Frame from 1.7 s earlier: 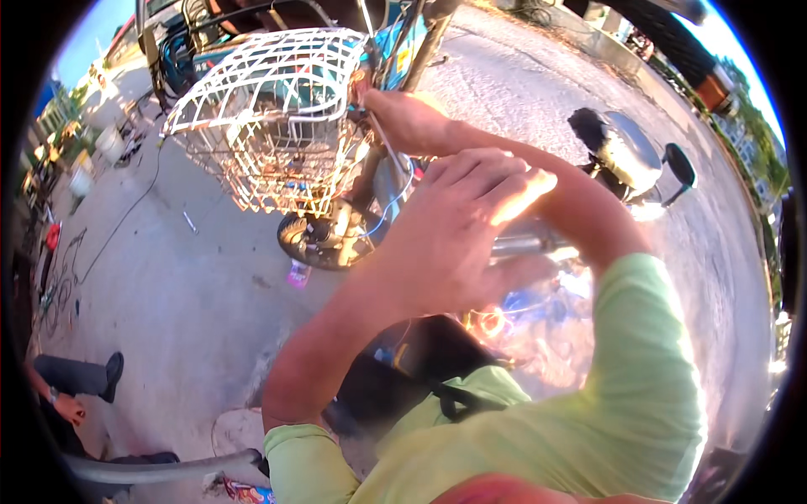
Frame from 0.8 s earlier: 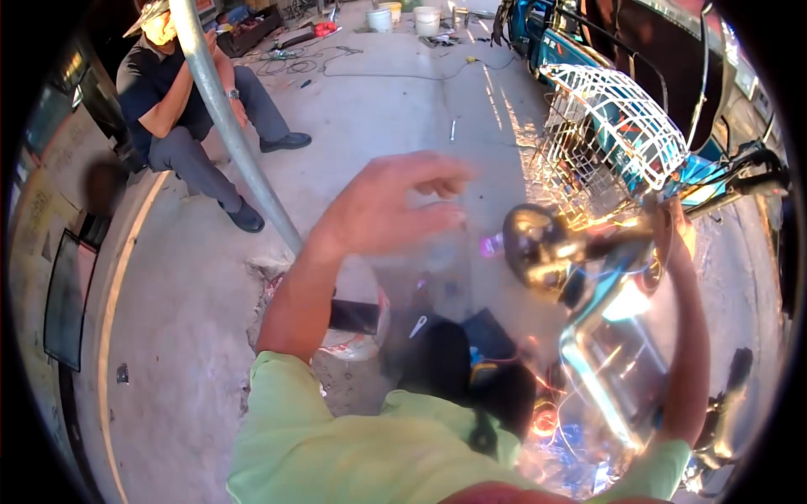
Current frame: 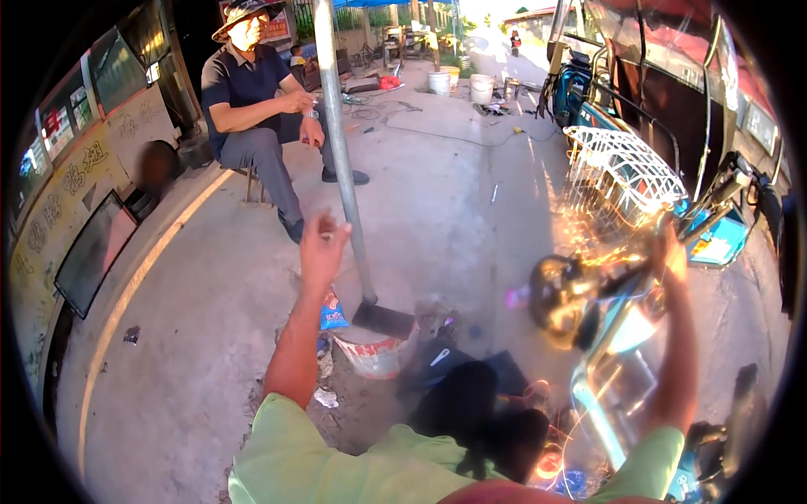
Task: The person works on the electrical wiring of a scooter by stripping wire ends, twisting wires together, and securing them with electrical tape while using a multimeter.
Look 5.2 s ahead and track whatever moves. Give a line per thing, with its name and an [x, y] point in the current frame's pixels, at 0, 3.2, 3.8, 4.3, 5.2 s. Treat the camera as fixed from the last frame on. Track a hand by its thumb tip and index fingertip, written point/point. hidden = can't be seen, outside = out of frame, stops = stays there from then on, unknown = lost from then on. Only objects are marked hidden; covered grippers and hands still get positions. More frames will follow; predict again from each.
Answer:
thin steel cable: hidden [694, 300] [694, 295] [694, 287] [685, 315]
left hand: [352, 232]/[333, 215] [327, 182]/[325, 186] [351, 194]/[326, 184] [607, 299]/[610, 294] [622, 283]/[635, 290]
right hand: [659, 237]/[663, 235] [664, 241]/[669, 235] [666, 246]/[667, 240] [664, 242]/[666, 238] [673, 249]/[677, 245]

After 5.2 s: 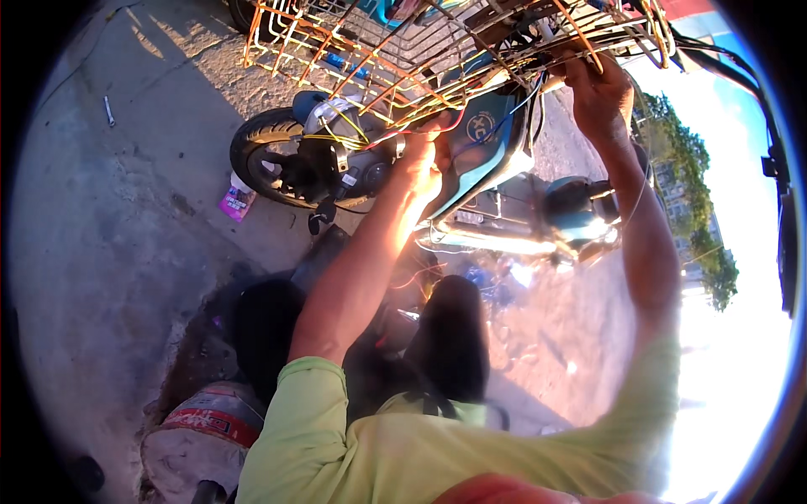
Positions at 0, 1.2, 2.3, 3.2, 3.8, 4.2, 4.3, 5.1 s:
thin steel cable: [643, 186] [630, 127] [652, 180] [631, 167] [620, 118] [613, 118] [593, 124] [583, 143]
right hand: [570, 57]/[568, 47] [592, 52]/[586, 39] [586, 57]/[581, 50] [569, 66]/[559, 57] [545, 76]/[541, 70] [542, 76]/[538, 69] [545, 73]/[544, 66] [527, 96]/[527, 87]

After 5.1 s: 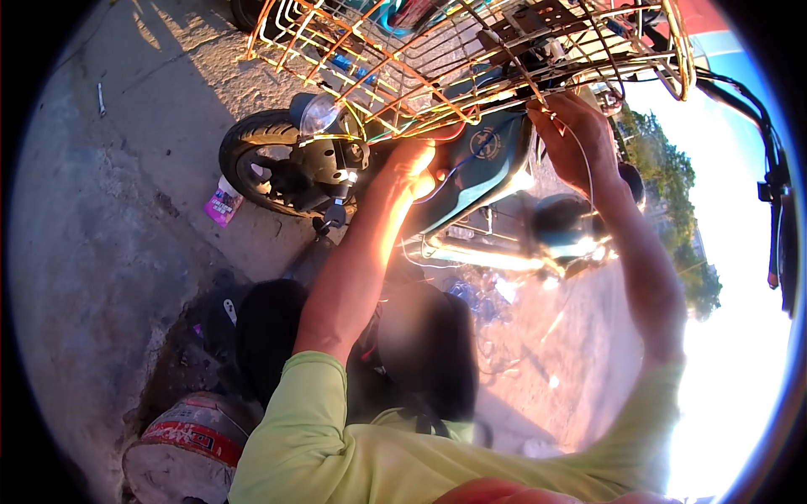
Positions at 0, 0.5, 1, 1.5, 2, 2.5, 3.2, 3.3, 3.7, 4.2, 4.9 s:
thin steel cable: [586, 164] [599, 165] [590, 166] [572, 148] [579, 156] [598, 139] [607, 146] [607, 145] [605, 145] [588, 145] [563, 145]
scooter headlight: [322, 122] [322, 122] [322, 122] [322, 122] [323, 165] [353, 182] [363, 205] [365, 206] [298, 195] [370, 200] [446, 252]
left hand: [460, 120]/[463, 109] [457, 120]/[463, 115] [452, 123]/[468, 121] [455, 123]/[470, 125] [470, 143]/[471, 148] [452, 168]/[450, 167] [514, 233]/[473, 182] [518, 239]/[482, 186] [367, 182]/[358, 172] [371, 190]/[387, 185] [445, 184]/[448, 190]
right hand: [534, 114]/[533, 105] [538, 113]/[542, 109] [545, 112]/[542, 98] [538, 109]/[538, 104] [532, 117]/[533, 104] [557, 109]/[561, 103] [567, 117]/[569, 115] [567, 119]/[570, 113] [581, 132]/[580, 120] [584, 128]/[582, 128] [581, 134]/[576, 119]

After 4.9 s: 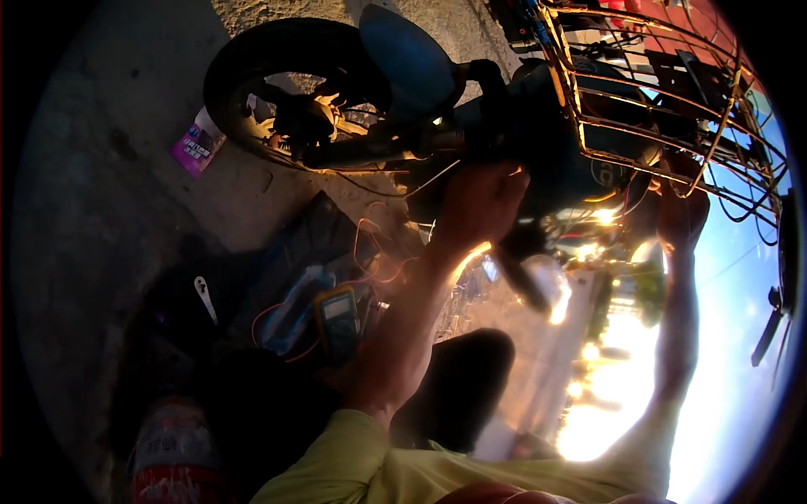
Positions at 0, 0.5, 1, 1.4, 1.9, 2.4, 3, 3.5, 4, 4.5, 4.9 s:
thin steel cable: [658, 189] [652, 174] [647, 169] [651, 172] [651, 170] [654, 176] [653, 174] [657, 176] [670, 184] [669, 181] [670, 177]
left hand: [524, 180]/[519, 185] [520, 181]/[515, 183] [533, 161]/[532, 152] [532, 151]/[529, 142] [532, 156]/[529, 152] [536, 162]/[536, 164] [528, 162]/[539, 157] [538, 158]/[545, 161] [544, 155]/[556, 157] [531, 157]/[539, 159] [534, 161]/[541, 157]
right hand: [664, 176]/[664, 160] [657, 159]/[657, 145] [660, 157]/[657, 147] [662, 158]/[659, 146] [661, 168]/[665, 155] [660, 172]/[663, 161] [661, 164]/[663, 153] [663, 169]/[663, 155] [664, 171]/[662, 161] [671, 175]/[671, 165] [680, 182]/[680, 180]

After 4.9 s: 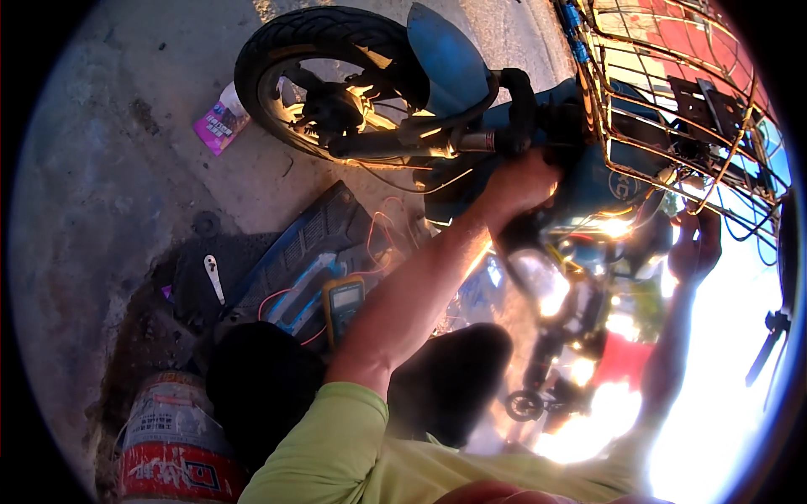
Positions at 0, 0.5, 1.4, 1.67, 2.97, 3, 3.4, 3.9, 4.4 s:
right hand: [690, 207]/[690, 206] [689, 213]/[689, 212] [687, 218]/[686, 214] [684, 220]/[684, 215] [680, 219]/[681, 214] [681, 225]/[682, 220] [682, 216]/[683, 205] stops

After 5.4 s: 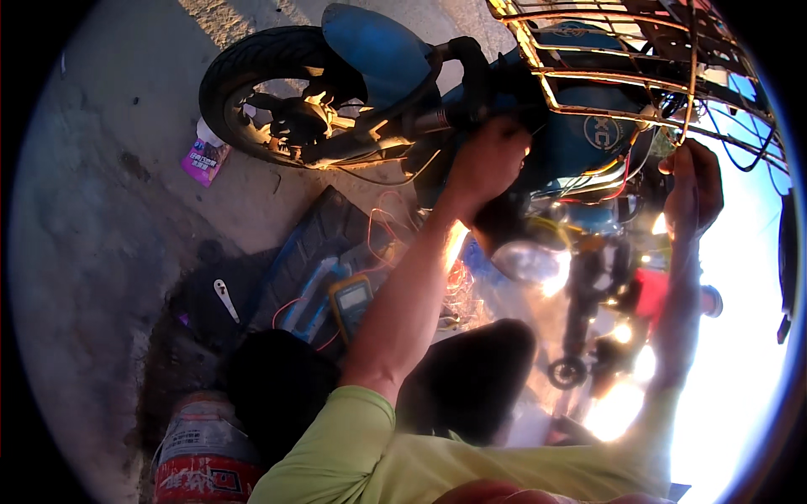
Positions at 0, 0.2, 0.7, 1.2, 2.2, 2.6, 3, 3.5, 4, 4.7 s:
thin steel cable: [668, 136] [681, 146] [683, 127] [604, 263] [614, 154] [617, 138] [620, 149] [490, 137] [440, 158] [391, 173]
left hand: [527, 142]/[527, 140] [509, 151]/[505, 153] [467, 152]/[466, 150] [419, 166]/[416, 177] [350, 218]/[349, 222] [363, 225]/[362, 221] [368, 233]/[362, 231] [359, 226]/[361, 225] [345, 224]/[349, 224] [338, 229]/[343, 231]
right hand: [683, 149]/[679, 137] [695, 174]/[691, 159] [700, 164]/[685, 144] [657, 240]/[656, 220] [630, 218]/[617, 208] [615, 220]/[596, 215] [625, 223]/[601, 221] [608, 228]/[573, 218] [496, 281]/[483, 283] [485, 259]/[477, 258]

